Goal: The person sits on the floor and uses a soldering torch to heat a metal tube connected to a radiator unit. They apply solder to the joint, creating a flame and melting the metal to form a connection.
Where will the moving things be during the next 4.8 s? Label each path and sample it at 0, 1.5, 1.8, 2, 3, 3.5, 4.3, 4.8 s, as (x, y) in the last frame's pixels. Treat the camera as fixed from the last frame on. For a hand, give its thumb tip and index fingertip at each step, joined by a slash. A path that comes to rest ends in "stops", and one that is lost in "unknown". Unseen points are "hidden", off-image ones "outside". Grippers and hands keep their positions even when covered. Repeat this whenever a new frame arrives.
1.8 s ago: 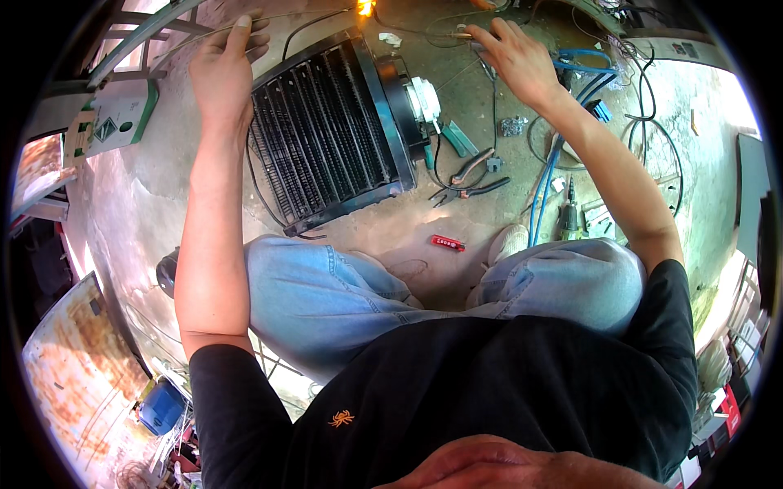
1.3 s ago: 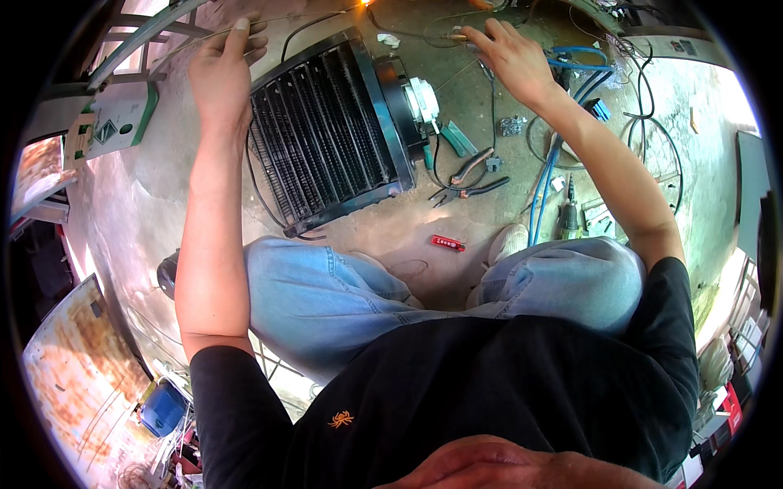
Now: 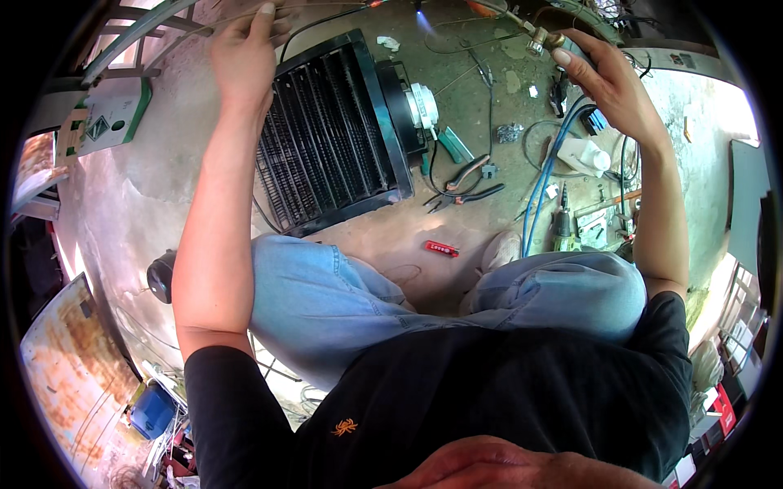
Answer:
gas torch with blue hoses: (541, 38) (494, 8) (498, 9) (496, 8) (515, 9) (510, 11) (492, 14) (491, 15)
thin solder rod: (289, 7) (250, 12) (252, 11) (252, 10) (250, 10) (301, 5) stops
left hand: (265, 8)/(277, 4) (277, 0)/(290, 1) (277, 0)/outside (278, 1)/(290, 1) (273, 3)/(284, 1) (285, 3)/(295, 1) stops
right hand: (556, 54)/(555, 34) (490, 15)/(500, 13) (491, 18)/(494, 11) (492, 16)/(498, 10) (517, 23)/(540, 31) (507, 20)/(530, 27) (494, 28)/(499, 11) (494, 28)/(503, 10)

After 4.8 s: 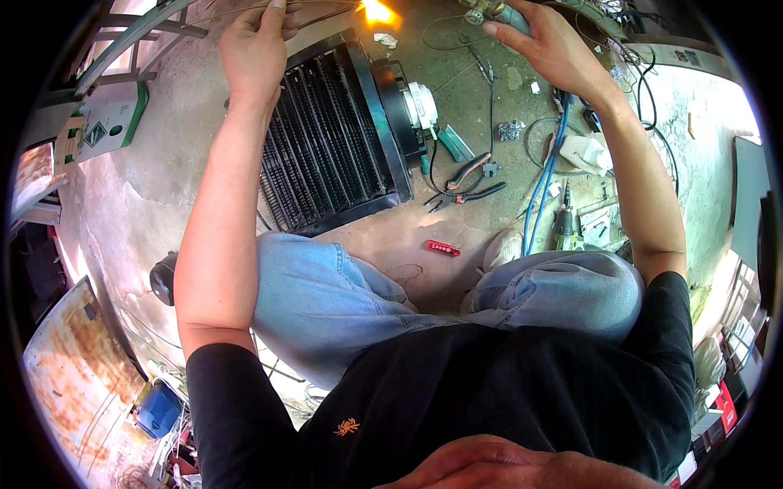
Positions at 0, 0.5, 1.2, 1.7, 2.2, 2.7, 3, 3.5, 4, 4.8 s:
gas torch with blue hoses: (492, 11) (519, 7) outside outside (520, 1) (534, 82) (493, 83) (481, 84) (479, 82) (605, 87)
thin solder rod: (296, 2) (244, 8) (290, 1) (292, 1) (241, 6) (227, 2) (339, 56) (356, 56) (351, 58) (424, 147)
left hand: (277, 2)/outside (261, 3)/outside (274, 1)/outside (274, 2)/outside (258, 1)/outside outside (365, 52)/(380, 42) (375, 62)/(387, 52) (372, 60)/(386, 50) (422, 148)/(436, 132)
right hand: (495, 25)/(505, 5) (519, 19)/(535, 9) outside/(530, 9) (485, 0)/(514, 8) (511, 6)/(526, 8) (523, 60)/(513, 80) (479, 57)/(476, 77) (464, 58)/(463, 81) (465, 58)/(463, 81) (611, 70)/(602, 92)

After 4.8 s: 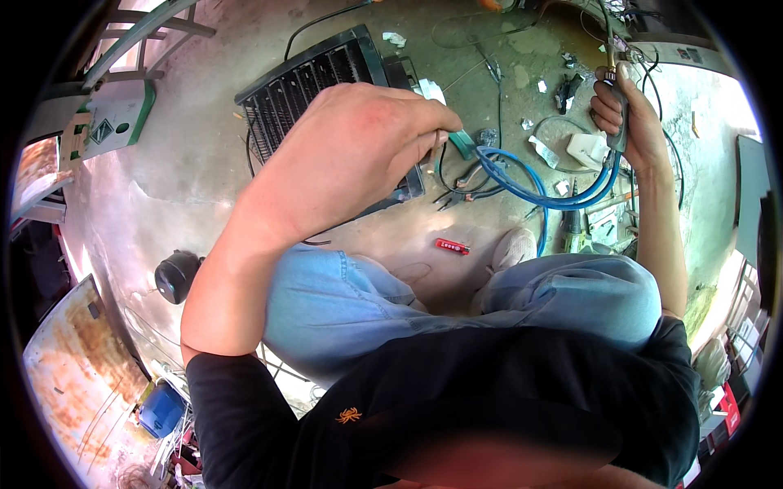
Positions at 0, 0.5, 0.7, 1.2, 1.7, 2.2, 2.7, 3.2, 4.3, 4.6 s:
gas torch with blue hoses: (612, 83) (622, 85) (632, 85) (637, 89) (652, 92) (659, 99) (668, 106) (663, 103) (669, 244) (631, 247)
thin solder rod: (438, 137) (456, 149) (462, 146) (466, 147) (481, 153) (398, 91) (441, 117) (458, 131) (455, 131) (479, 147)
left hand: (436, 137)/(450, 122) (443, 149)/(457, 133) (448, 150)/(463, 135) (458, 152)/(473, 138) (471, 161)/(491, 148) (424, 80)/(446, 65) (451, 116)/(472, 98) (463, 134)/(484, 114) (446, 150)/(473, 131) (465, 175)/(498, 149)
right hand: (617, 66)/(609, 88) (618, 73)/(615, 90) (620, 75)/(625, 96) (617, 74)/(626, 104) (620, 76)/(618, 83) (622, 75)/(628, 102) (623, 79)/(623, 99) (608, 78)/(617, 108) (639, 221)/(633, 230) (603, 237)/(603, 245)

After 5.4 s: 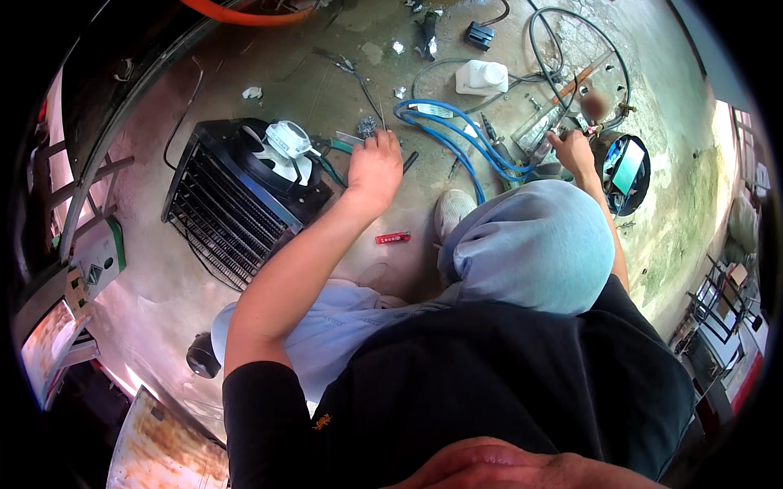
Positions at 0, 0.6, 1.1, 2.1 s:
gas torch with blue hoses: (553, 132) (573, 132) (573, 132) hidden
thin solder rod: (380, 120) (416, 189) (411, 178) hidden
left hand: (387, 161)/(384, 141) (410, 228)/(412, 201) (408, 217)/(410, 188) (432, 184)/(432, 174)
right hand: (546, 133)/(561, 146) (497, 105)/(508, 107) (487, 96)/(498, 99) (250, 402)/(250, 373)

